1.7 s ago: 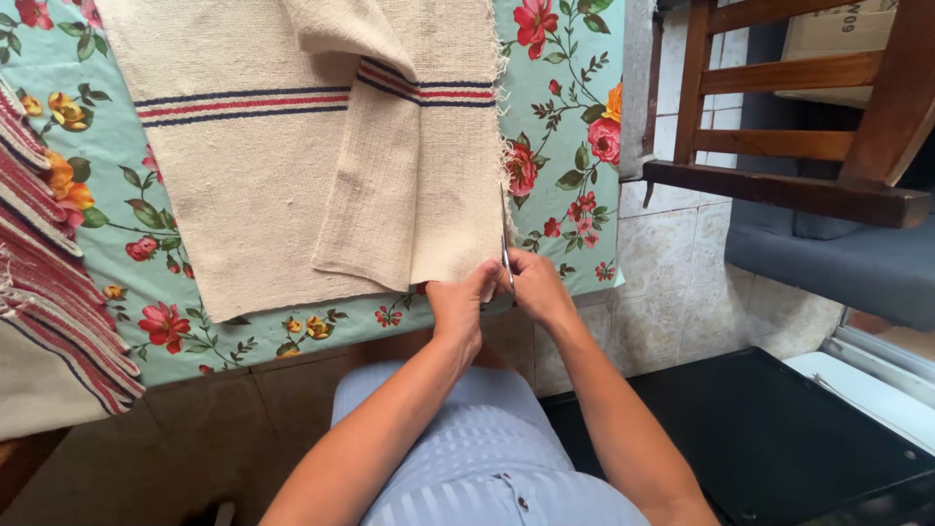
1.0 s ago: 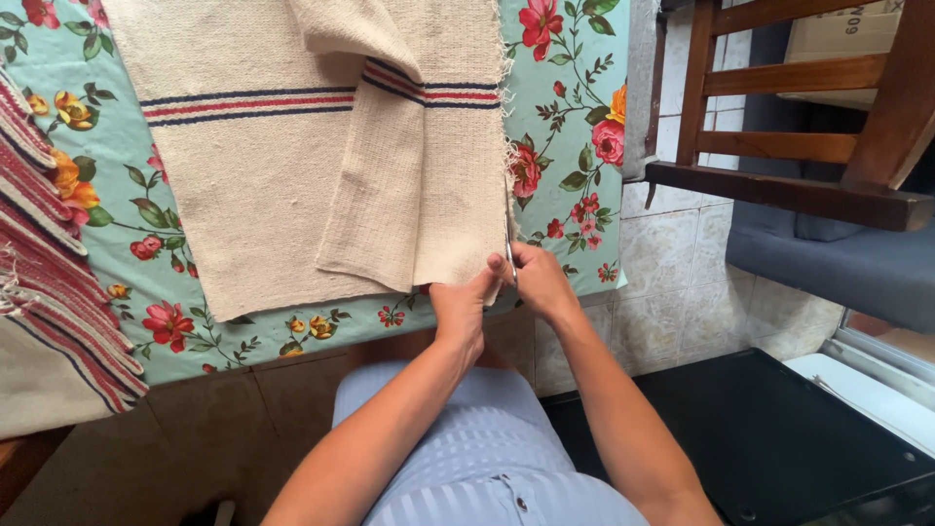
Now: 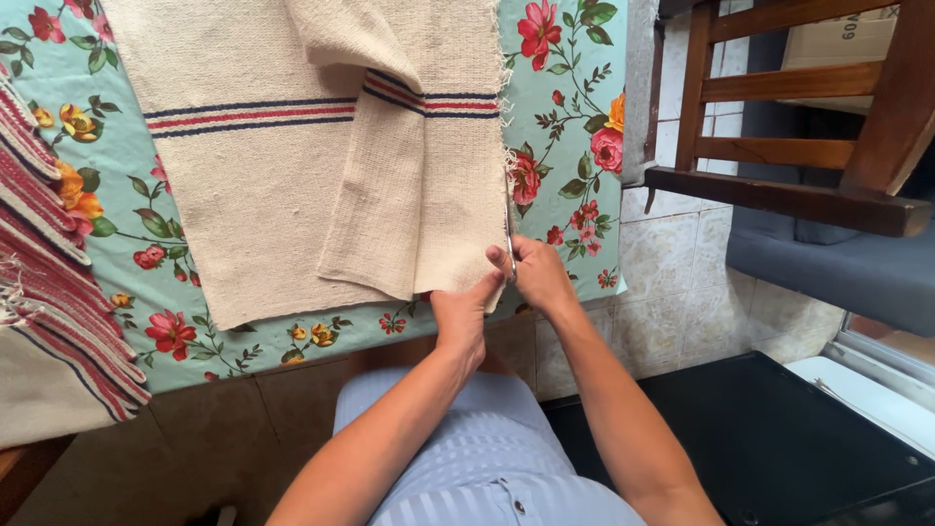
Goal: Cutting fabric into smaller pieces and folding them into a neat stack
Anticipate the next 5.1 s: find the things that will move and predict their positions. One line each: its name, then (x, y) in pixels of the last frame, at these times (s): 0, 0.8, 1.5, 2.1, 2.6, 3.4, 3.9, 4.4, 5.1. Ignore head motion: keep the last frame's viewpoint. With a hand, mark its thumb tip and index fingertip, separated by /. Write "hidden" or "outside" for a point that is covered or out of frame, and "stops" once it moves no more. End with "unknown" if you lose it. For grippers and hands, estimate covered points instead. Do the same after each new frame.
metal scissors: (510, 237) (507, 227) (506, 214) (504, 200) (515, 197) (507, 194) (512, 189) (507, 183) (514, 160)
left hand: (506, 268)/(480, 256) (506, 267)/(477, 253) (505, 271)/(475, 261) (506, 272)/(477, 264) (507, 272)/(479, 264) (507, 271)/(473, 255) (508, 272)/(477, 256) (505, 275)/(474, 260) (507, 266)/(508, 293)
right hand: (486, 249)/(500, 269) (480, 237)/(494, 259) (479, 227)/(493, 244) (475, 208)/(493, 234) (489, 217)/(507, 238) (486, 203)/(505, 231) (489, 204)/(508, 230) (484, 193)/(504, 221) (505, 202)/(530, 165)

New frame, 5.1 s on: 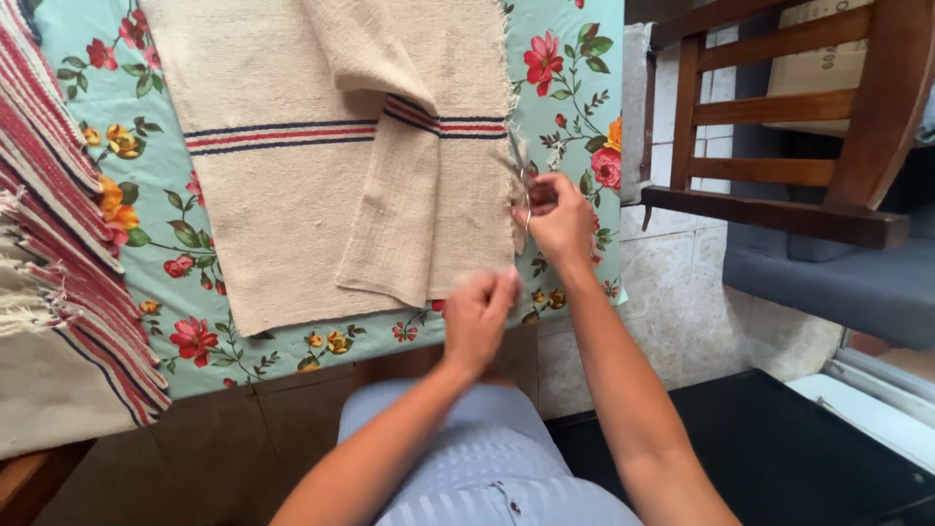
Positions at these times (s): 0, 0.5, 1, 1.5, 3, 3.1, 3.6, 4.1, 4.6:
cream cloth with red and navy stripe: (348, 146) (328, 134) (333, 129) (307, 108) stops
metal scissors: (522, 175) (549, 144) (562, 18) outside (604, 114) (598, 116) (604, 56) stops
narrow frayed cream fabric strip: (552, 158) (547, 178) (541, 201) (539, 207) (563, 129) (560, 126) (568, 156) stops
left hand: (517, 273)/(518, 299) (458, 213)/(440, 164) (420, 169)/(426, 150) (401, 120)/(360, 74) (365, 94)/(349, 99) (351, 59)/(333, 69) (459, 37)/outside (499, 244)/(500, 243) (513, 253)/(509, 253)
right hand: (513, 215)/(536, 181) (511, 166)/(548, 127) (526, 88)/(542, 67) (480, 119)/(512, 82) (518, 177)/(558, 177) (516, 176)/(557, 175) (524, 218)/(514, 217) (509, 238)/(513, 231) (507, 213)/(506, 199)

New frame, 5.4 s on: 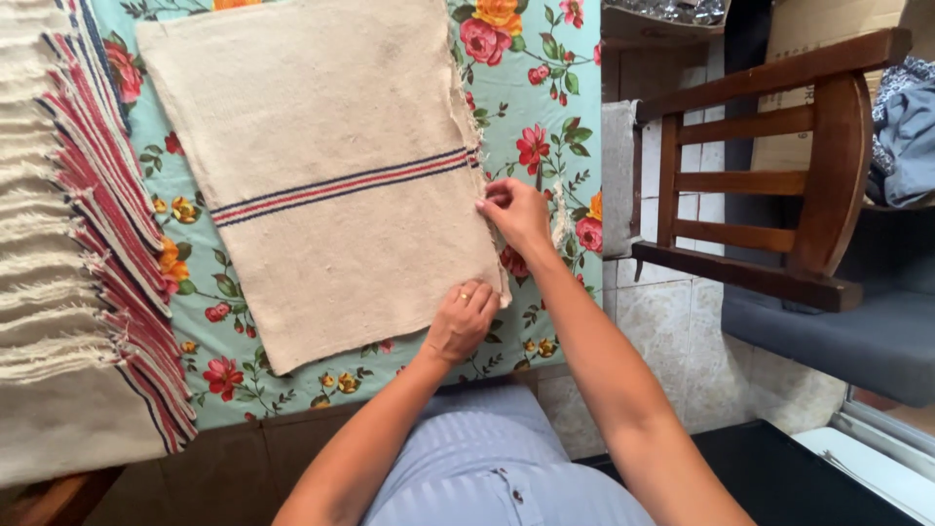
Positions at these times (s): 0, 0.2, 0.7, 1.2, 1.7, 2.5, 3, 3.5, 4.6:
cream cloth with red and navy stripe: (333, 175) (334, 178) (336, 178) (346, 185) (344, 180) (361, 177) (363, 178) (373, 179) (359, 181)
left hand: (497, 301)/(494, 296) (494, 298)/(497, 291) (506, 303)/(507, 277) (509, 306)/(502, 286) (496, 228)/(484, 180) (467, 222)/(438, 175) (226, 207)/(213, 195) (246, 188)/(252, 195) (248, 177)/(230, 168)
right hand: (477, 205)/(485, 191) (480, 170)/(482, 164) (452, 124)/(460, 113) (462, 94)/(463, 91) (475, 60)/(465, 45) (488, 138)/(493, 134) (476, 150)/(494, 129) (485, 145)/(490, 146) (468, 147)/(454, 138)

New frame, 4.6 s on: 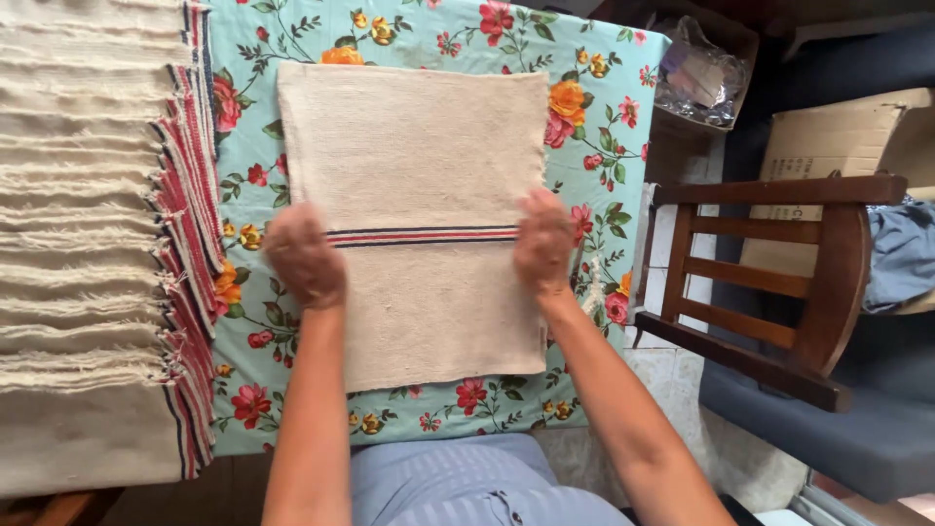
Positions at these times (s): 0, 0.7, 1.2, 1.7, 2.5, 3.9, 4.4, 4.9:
metal scissors: (576, 270) (576, 270) (576, 270) (576, 270) (576, 270) (569, 288) (570, 321) (571, 333)
narrow frayed cream fabric strip: (593, 292) (593, 292) (593, 292) (593, 292) (580, 310) (561, 214) stops
left hand: (317, 213)/(302, 203) (384, 159)/(337, 116) (413, 257)/(375, 208) (402, 334)/(366, 289) (332, 357)/(288, 348) (397, 364)/(383, 345) (408, 343)/(412, 323) (377, 339)/(377, 329)
right hand: (526, 217)/(516, 207) (468, 201)/(494, 151) (469, 258)/(494, 207) (473, 338)/(497, 284) (562, 318)/(581, 305) (563, 319)/(576, 306) (583, 348)/(589, 335) (577, 359)/(585, 336)

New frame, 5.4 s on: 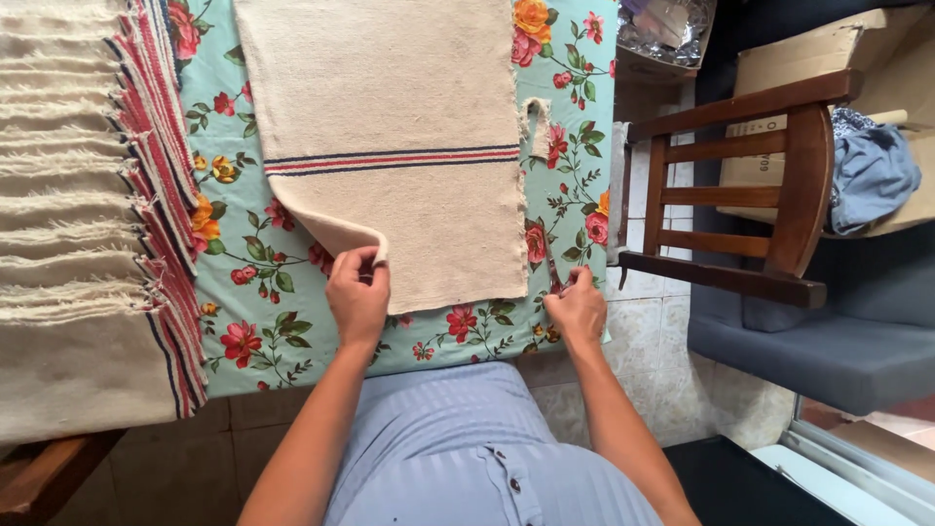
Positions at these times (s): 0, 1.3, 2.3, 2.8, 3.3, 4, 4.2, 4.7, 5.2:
metal scissors: (554, 275) (510, 271) (445, 327) (443, 327) (441, 320) (436, 314) (433, 312) (434, 311) (440, 312)
left hand: (382, 265)/(380, 254) (399, 274)/(389, 259) (401, 278)/(397, 269) (392, 280)/(392, 273) (398, 285)/(399, 283) (396, 290)/(399, 292) (397, 294)/(400, 297) stops
right hand: (554, 299)/(572, 277) (482, 307)/(495, 281) (464, 378)/(450, 367) (458, 376)/(452, 368) (451, 370)/(444, 356) (451, 359)/(442, 356) (444, 362)/(437, 353) (441, 363)/(438, 352) (451, 364)/(456, 350)

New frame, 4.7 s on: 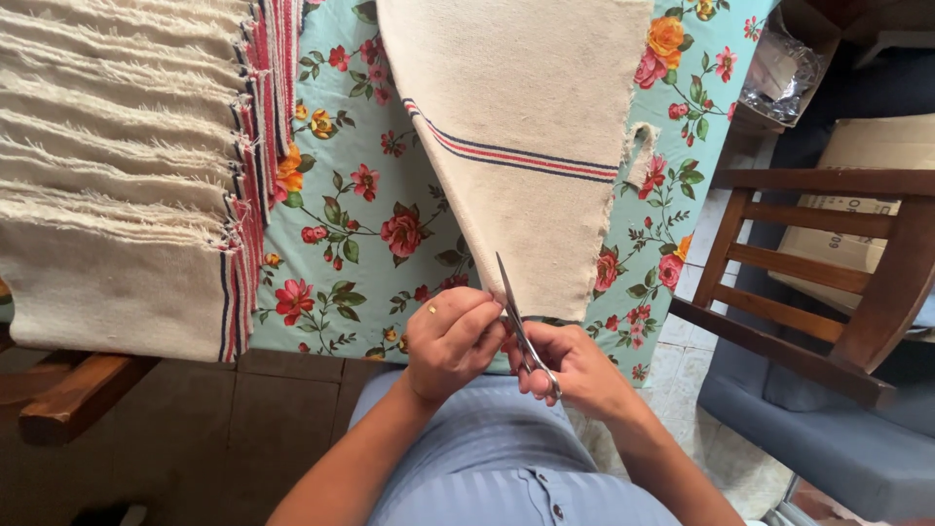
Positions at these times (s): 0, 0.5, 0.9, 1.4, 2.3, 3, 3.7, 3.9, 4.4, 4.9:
cream cloth with red and navy stripe: (520, 152) (519, 154) (517, 158) (513, 157) (517, 155) (511, 140) (577, 139) (651, 96) (462, 149) (452, 177)
metal scissors: (520, 327) (518, 326) (517, 327) (518, 327) (531, 321) (544, 258) (732, 184) (906, 163) (642, 270) (631, 189)
left hand: (492, 303)/(502, 309) (490, 301)/(499, 310) (496, 305)/(501, 318) (493, 306)/(497, 317) (511, 309)/(516, 315) (486, 241)/(494, 240) (462, 142)/(476, 108) (527, 53)/outside (416, 272)/(442, 239) (493, 157)/(496, 128)
right hand: (528, 388)/(511, 369) (525, 387)/(523, 369) (530, 382)/(516, 366) (527, 387)/(530, 369) (546, 376)/(529, 363) (520, 273)/(544, 248) (744, 195)/(756, 185) outside (617, 297)/(638, 271) (603, 212)/(640, 207)

